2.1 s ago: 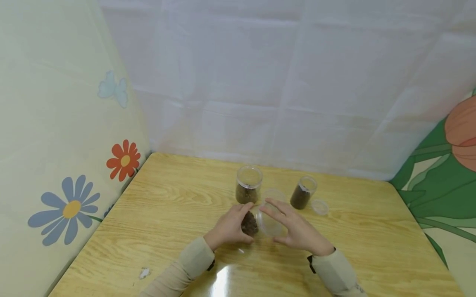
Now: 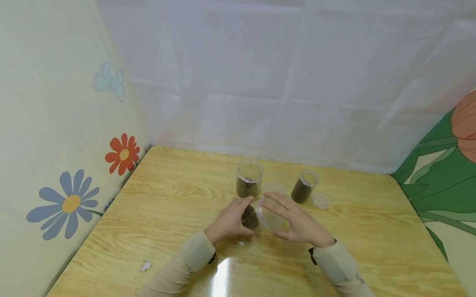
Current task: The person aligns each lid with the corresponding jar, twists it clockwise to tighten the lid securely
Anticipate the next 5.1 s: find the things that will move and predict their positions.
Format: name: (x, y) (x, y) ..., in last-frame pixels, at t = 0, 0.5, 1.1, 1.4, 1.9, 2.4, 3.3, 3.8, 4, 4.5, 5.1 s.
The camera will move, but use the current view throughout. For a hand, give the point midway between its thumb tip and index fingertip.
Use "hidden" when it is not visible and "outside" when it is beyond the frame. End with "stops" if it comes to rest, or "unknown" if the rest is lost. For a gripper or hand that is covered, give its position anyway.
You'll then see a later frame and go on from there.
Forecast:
large clear jar of brown contents: (251, 216) (251, 217) (251, 217) (251, 217) (251, 216) (250, 213) (247, 211) (238, 204) (233, 202) (223, 192) (214, 184)
large clear plastic lid: (271, 214) (272, 214) (272, 214) (272, 214) (269, 212) (259, 208) (252, 205) (241, 196) (236, 193) (225, 184) (214, 175)
left hand: (256, 217) (256, 218) (256, 218) (257, 218) (255, 218) (252, 218) (248, 216) (238, 210) (234, 206) (224, 197) (216, 188)
right hand: (270, 221) (268, 221) (268, 221) (268, 221) (266, 220) (274, 211) (286, 218) stops

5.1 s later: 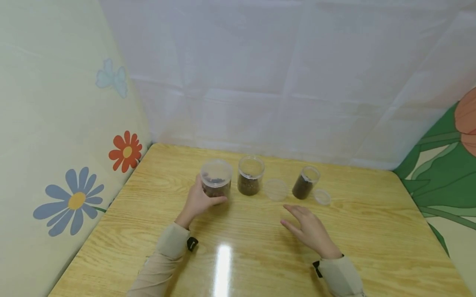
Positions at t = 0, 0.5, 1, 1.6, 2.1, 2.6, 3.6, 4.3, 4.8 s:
large clear jar of brown contents: (216, 181) (211, 174) (207, 171) stops
large clear plastic lid: (216, 172) (210, 164) (205, 161) stops
left hand: (218, 185) (213, 177) (208, 172) (207, 168) (207, 170) (209, 171) (208, 173) (206, 174) (201, 178)

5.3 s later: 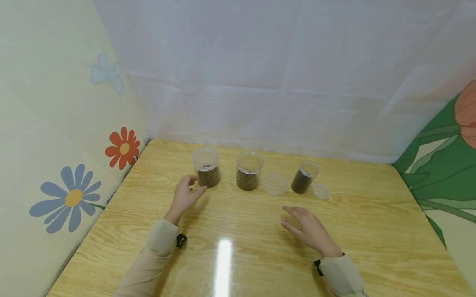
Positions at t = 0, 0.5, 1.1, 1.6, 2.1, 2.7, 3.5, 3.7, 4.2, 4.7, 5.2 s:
left hand: (203, 184) (209, 189) (223, 185) (230, 179) (237, 177) (241, 175) (246, 170) (247, 170) (248, 169) stops

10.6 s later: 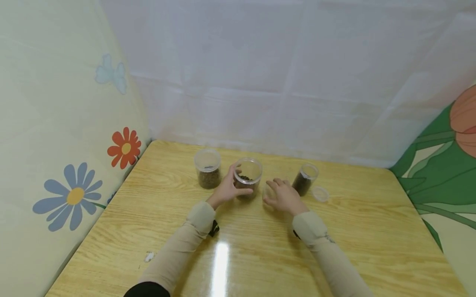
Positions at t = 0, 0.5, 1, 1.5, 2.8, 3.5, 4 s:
large clear jar of brown contents: (248, 177) (247, 183) (246, 188) (245, 193) (244, 208) stops
large clear plastic lid: (274, 194) (274, 198) (275, 202) (274, 207) (274, 217) (277, 221) (280, 221)
left hand: (248, 176) (248, 182) (247, 188) (248, 193) (245, 208) (246, 212) (248, 212)
right hand: (267, 192) (269, 195) (269, 200) (269, 206) (270, 218) (271, 222) (276, 219)

